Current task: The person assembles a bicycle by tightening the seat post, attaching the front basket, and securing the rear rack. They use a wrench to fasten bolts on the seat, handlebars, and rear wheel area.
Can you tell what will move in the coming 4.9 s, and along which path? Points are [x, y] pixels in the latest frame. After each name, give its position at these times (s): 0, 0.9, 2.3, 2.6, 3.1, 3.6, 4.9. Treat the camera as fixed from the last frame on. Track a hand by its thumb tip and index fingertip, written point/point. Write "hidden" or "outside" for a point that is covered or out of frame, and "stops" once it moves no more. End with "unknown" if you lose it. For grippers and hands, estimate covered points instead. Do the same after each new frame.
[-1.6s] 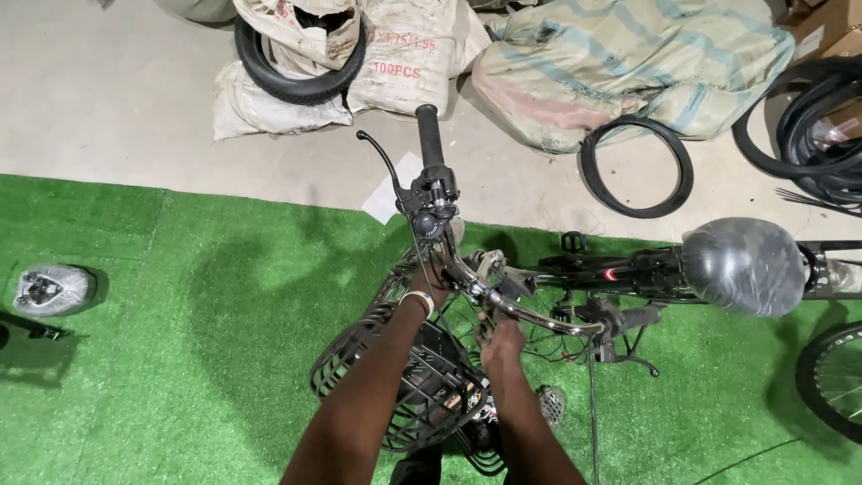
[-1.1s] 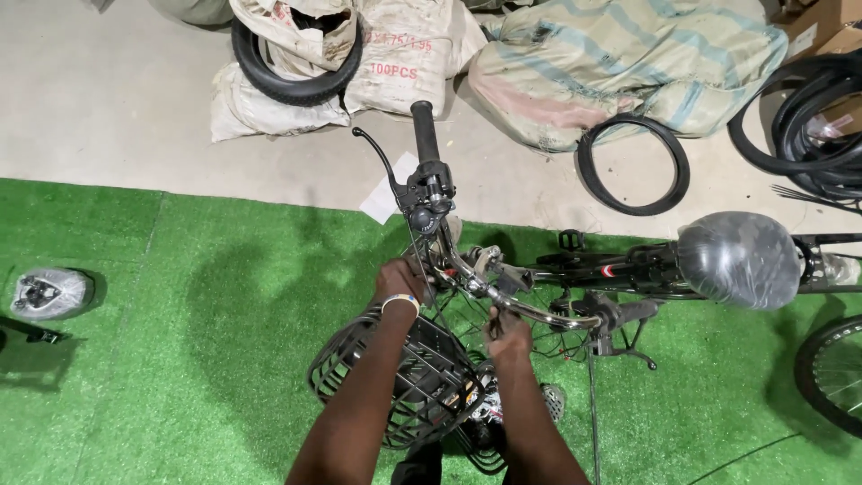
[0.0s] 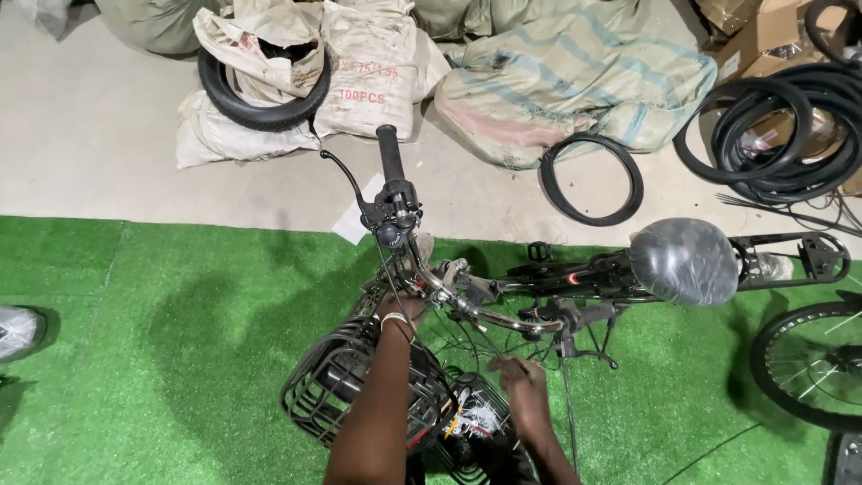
black brake cable: [451, 323] [457, 397] [489, 377] [522, 381] [549, 394] [530, 394] [530, 389]
left hand: [391, 294]/[404, 279] [426, 360]/[429, 357] [419, 370]/[424, 372] [488, 365]/[491, 358] [523, 391]/[530, 390] [518, 400]/[519, 399] [516, 396]/[526, 392]
right hand: [503, 363]/[488, 369] [497, 425]/[491, 414] [553, 405]/[554, 402] [558, 409]/[558, 404] [632, 395]/[630, 401] [575, 368]/[572, 369] [569, 367]/[563, 359]

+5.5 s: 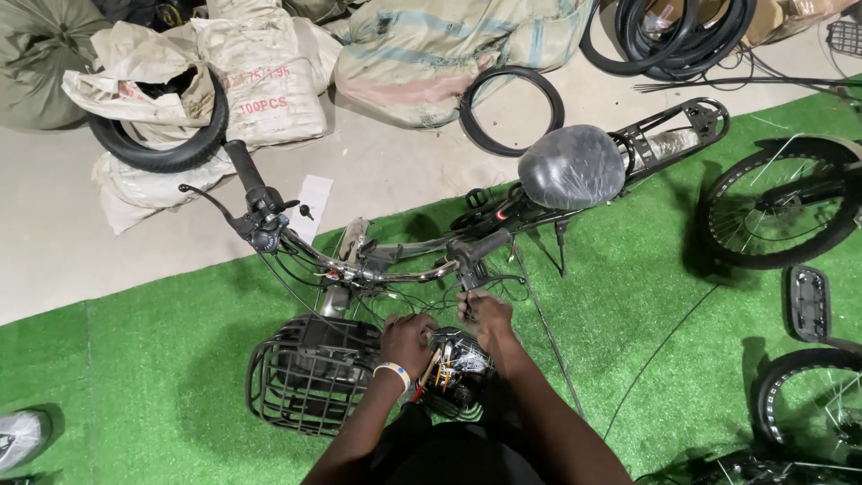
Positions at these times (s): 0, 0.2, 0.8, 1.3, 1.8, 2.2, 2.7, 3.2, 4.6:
black brake cable: [442, 323] [442, 322] [445, 318] [431, 307] [439, 311] [438, 309] [440, 303] [449, 287] [448, 290]
left hand: [427, 335]/[436, 328] [427, 335]/[436, 329] [429, 334]/[436, 326] [413, 311]/[416, 308] [426, 318]/[431, 315] [424, 320]/[431, 313] [429, 310]/[435, 305] [445, 295]/[442, 293] [441, 294]/[441, 298]
right hand: [469, 299]/[466, 293] [470, 296]/[467, 292] [473, 299]/[470, 291] [464, 297]/[466, 294] [458, 294]/[459, 293] [456, 292]/[459, 289] [458, 295]/[459, 292] [460, 286]/[461, 287] [456, 272]/[461, 275]

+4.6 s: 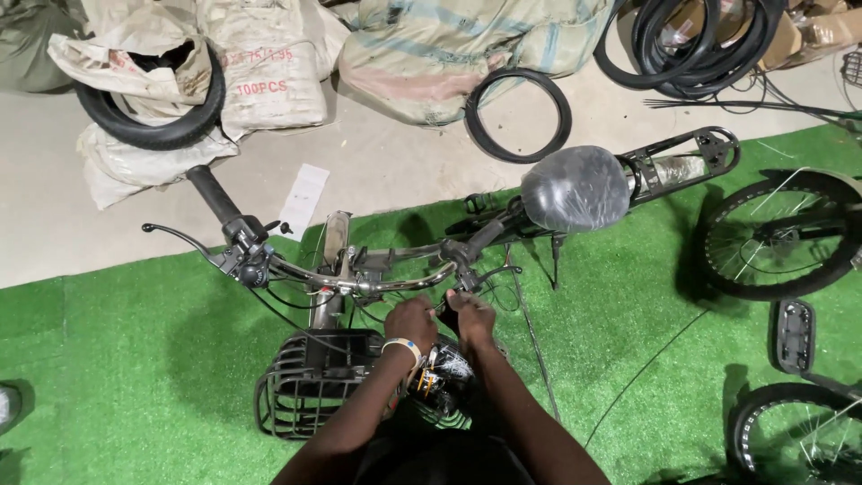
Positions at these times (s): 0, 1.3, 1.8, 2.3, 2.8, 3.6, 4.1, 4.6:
black electric bicycle: [438, 252] [457, 247] [467, 254] [436, 291] stops
black brake cable: [439, 310] [463, 287] [433, 309] hidden hidden hidden hidden hidden
folding hex key multi-tool: hidden hidden hidden hidden [455, 386] [428, 378] [430, 350] [447, 346]
left hand: [432, 315]/[431, 319] [462, 293]/[462, 284] [494, 362]/[470, 349] [512, 414]/[499, 409] [461, 397]/[451, 396] [421, 381]/[410, 373] [431, 359]/[428, 355] [455, 354]/[447, 350]
right hand: [449, 291]/[455, 295] [491, 267]/[480, 271] [493, 296]/[492, 274] [461, 344]/[487, 287] [456, 381]/[449, 376] [427, 377]/[421, 375] [431, 352]/[424, 335] [443, 339]/[434, 332]

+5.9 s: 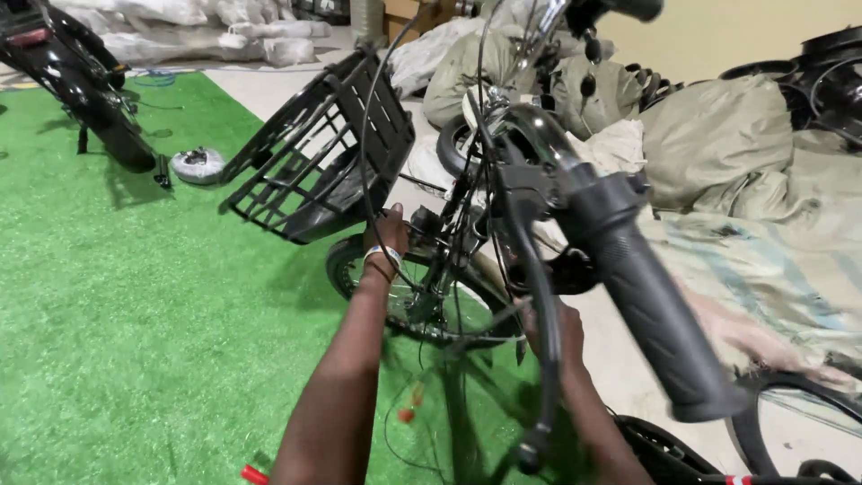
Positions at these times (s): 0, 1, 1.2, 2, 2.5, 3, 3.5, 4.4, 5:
black electric bicycle: [505, 269] [529, 261] [532, 262] [534, 258] [530, 264] [441, 279] stops
black wire basket of tools: outside outside outside outside outside outside outside [321, 344] [310, 361]
folding hex key multi-tool: [528, 323] [545, 305] [546, 308] [553, 305] [554, 315] outside outside [376, 401] [371, 345]
left hand: [398, 200]/[399, 217] [441, 187]/[433, 186] [425, 225]/[424, 217] [462, 260]/[453, 243] [445, 261]/[437, 242] [298, 481]/[299, 445] outside [289, 319]/[281, 315] [367, 300]/[366, 298]
right hand: [530, 304]/[539, 313] [525, 283]/[542, 287] [522, 283]/[542, 290] [525, 280]/[545, 288] [534, 291]/[549, 295] [407, 460]/[402, 479] outside [411, 318]/[410, 312] [383, 324]/[386, 326]

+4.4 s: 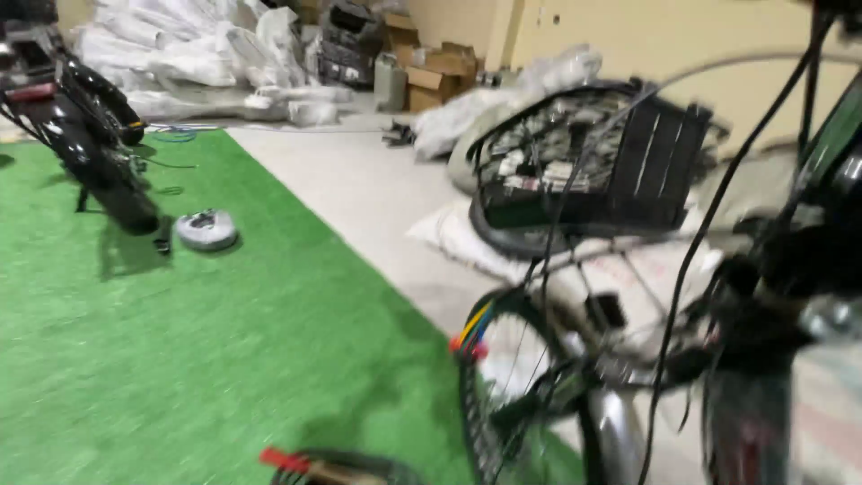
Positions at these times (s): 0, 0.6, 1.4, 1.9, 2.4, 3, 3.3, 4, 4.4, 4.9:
black wire basket of tools: [347, 472] outside stops
folding hex key multi-tool: outside outside [471, 470] [455, 475] outside outside outside outside outside outside
left hand: [305, 425]/[295, 417] [421, 432]/[415, 421] [461, 455]/[451, 464] [458, 432]/[458, 459] [490, 465]/[490, 459] [469, 455]/[470, 445] [469, 438]/[466, 420] [477, 438]/[497, 435] stops
right hand: [465, 439]/[463, 428] [443, 471]/[446, 471] [477, 465]/[480, 471] [457, 474]/[455, 481] [503, 474]/[498, 478] [488, 476]/[485, 478] [508, 477]/[498, 482] [504, 464]/[502, 473] [508, 462]/[504, 473] [501, 460]/[498, 483]

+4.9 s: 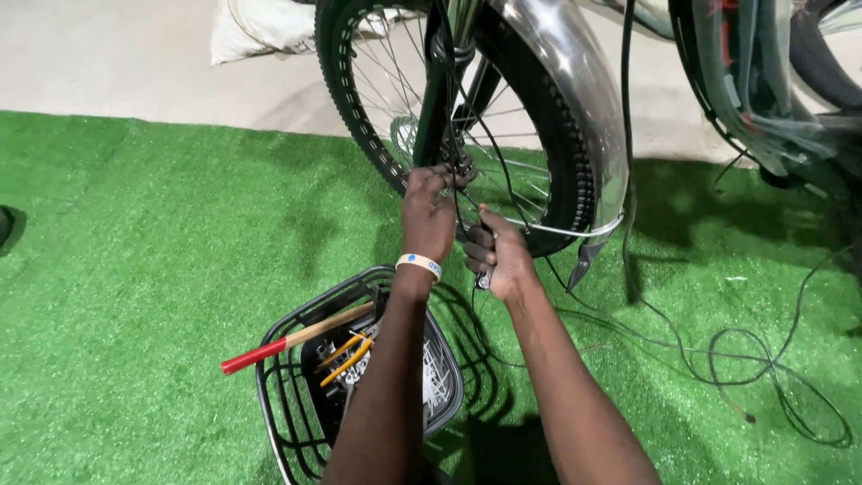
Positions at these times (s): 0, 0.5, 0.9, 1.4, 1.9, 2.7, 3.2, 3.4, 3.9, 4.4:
folding hex key multi-tool: [480, 253] [476, 252] [473, 249] [472, 246] [477, 243] [475, 250] [488, 245] [475, 251] [488, 228] [494, 252]
left hand: [443, 204]/[464, 183] [449, 209]/[466, 189] [450, 210]/[455, 185] [452, 212]/[460, 191] [449, 212]/[459, 194] [446, 209]/[460, 193] [442, 208]/[465, 194] [439, 207]/[461, 193] [446, 202]/[459, 186] [458, 194]/[459, 184]
right hand: [478, 208]/[489, 230] [481, 202]/[494, 239] [484, 210]/[495, 245] [483, 213]/[484, 215] [478, 213]/[484, 217] [481, 208]/[490, 240] [481, 208]/[500, 229] [484, 206]/[486, 232] [469, 206]/[482, 203] [491, 225]/[497, 245]

